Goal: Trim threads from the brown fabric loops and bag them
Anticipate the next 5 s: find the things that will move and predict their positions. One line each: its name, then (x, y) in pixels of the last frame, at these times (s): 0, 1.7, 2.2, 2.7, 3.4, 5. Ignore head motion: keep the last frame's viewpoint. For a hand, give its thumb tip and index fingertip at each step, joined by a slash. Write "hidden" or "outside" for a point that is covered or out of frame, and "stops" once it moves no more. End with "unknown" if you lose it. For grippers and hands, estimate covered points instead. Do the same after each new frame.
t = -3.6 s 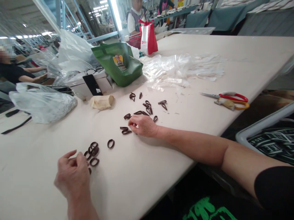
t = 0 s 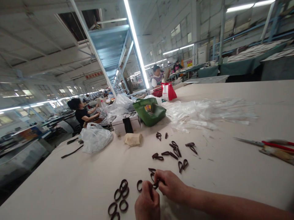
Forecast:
brown fabric loop: (156, 185) (160, 187) (160, 188) (157, 187) (126, 185) hidden
brown fabric loop: (153, 177) (153, 177) (153, 177) (153, 177) (153, 177) (154, 188)
right hand: (161, 185)/(156, 185) (162, 186)/(157, 185) (162, 188)/(155, 184) (160, 186)/(156, 180) (161, 163)/(159, 163) (161, 192)/(157, 188)

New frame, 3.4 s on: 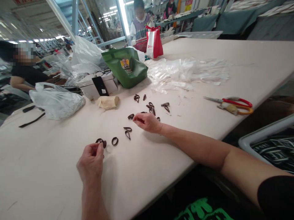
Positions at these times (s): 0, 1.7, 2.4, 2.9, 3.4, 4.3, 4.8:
brown fabric loop: (128, 135) (127, 141) (129, 142) (126, 138) (129, 138) hidden hidden
brown fabric loop: (128, 129) (128, 129) (128, 129) (128, 129) (128, 129) (129, 130) (128, 140)
left hand: (102, 144)/(98, 146) (125, 141)/(125, 144) (128, 141)/(129, 144) (124, 141)/(124, 139) (131, 141)/(128, 144) (109, 137)/(106, 139) (125, 138)/(126, 138)
right hand: (135, 122)/(134, 122) (133, 143)/(129, 141) (135, 143)/(131, 141) (130, 137)/(128, 136) (132, 137)/(129, 135) (132, 134)/(130, 133) (129, 142)/(130, 142)

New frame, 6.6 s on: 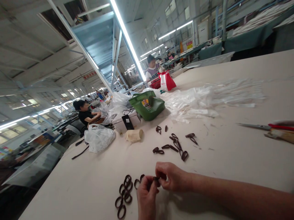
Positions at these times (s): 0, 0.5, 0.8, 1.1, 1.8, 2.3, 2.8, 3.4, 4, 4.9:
brown fabric loop: (157, 180) (156, 178) (156, 181) (158, 180) (128, 181) hidden hidden hidden hidden hidden
brown fabric loop: (161, 152) (161, 152) (161, 152) (161, 152) (160, 153) (153, 168) (155, 184) (161, 191) (158, 181) (154, 181)
left hand: (156, 178)/(157, 182) (154, 181)/(154, 183) (156, 182)/(155, 180) (159, 183)/(156, 188) (131, 182)/(130, 187) (137, 179)/(135, 177) (151, 178)/(152, 178) (157, 183)/(161, 181) (155, 181)/(157, 187) (155, 179)/(153, 186)
right hand: (163, 182)/(159, 180) (160, 177)/(156, 177) (162, 182)/(159, 180) (162, 184)/(159, 180) (161, 160)/(158, 155) (158, 169)/(157, 170) (154, 183)/(155, 181) (165, 211)/(147, 188) (157, 188)/(157, 182) (162, 184)/(159, 181)

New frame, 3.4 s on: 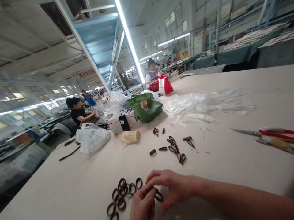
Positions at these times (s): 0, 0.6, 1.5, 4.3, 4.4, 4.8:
brown fabric loop: (158, 196) (155, 185) (151, 185) hidden (125, 183) hidden
brown fabric loop: (153, 152) (153, 152) (153, 152) (153, 152) (153, 152) (149, 157)
left hand: (155, 187)/(158, 185) (153, 185)/(154, 192) (152, 183)/(150, 190) unknown
right hand: (163, 217)/(145, 192) (155, 192)/(155, 186) (160, 188)/(156, 185) (157, 156)/(153, 153) (157, 157)/(152, 152) (154, 165)/(149, 164)

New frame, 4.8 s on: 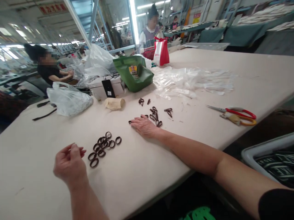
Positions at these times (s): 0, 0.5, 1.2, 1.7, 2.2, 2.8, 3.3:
brown fabric loop: (131, 122) (119, 139) (113, 148) hidden hidden hidden hidden
brown fabric loop: (145, 116) (145, 116) (145, 116) (139, 127) (131, 139) (126, 136) (130, 139)
left hand: (76, 145)/(74, 145) (60, 150)/(69, 148) (79, 144)/(84, 145) (116, 138)/(113, 134) (133, 138)/(130, 140) (128, 138)/(127, 139) (127, 138)/(127, 141)
right hand: (134, 128)/(130, 127) (125, 143)/(121, 129) (112, 156)/(107, 145) (141, 124)/(140, 125) (133, 140)/(125, 136) (131, 134)/(127, 129) (133, 136)/(129, 136)

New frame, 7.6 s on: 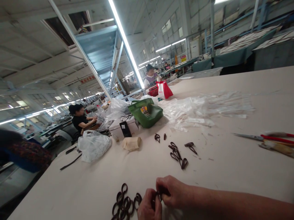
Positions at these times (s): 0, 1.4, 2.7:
brown fabric loop: (159, 194) (157, 189) (139, 199)
brown fabric loop: (175, 156) (175, 156) (157, 153)
left hand: (158, 194)/(158, 201) (160, 190)/(157, 197) (138, 194)/(138, 198)
right hand: (166, 199)/(159, 196) (161, 188)/(160, 188) (160, 161)/(159, 160)

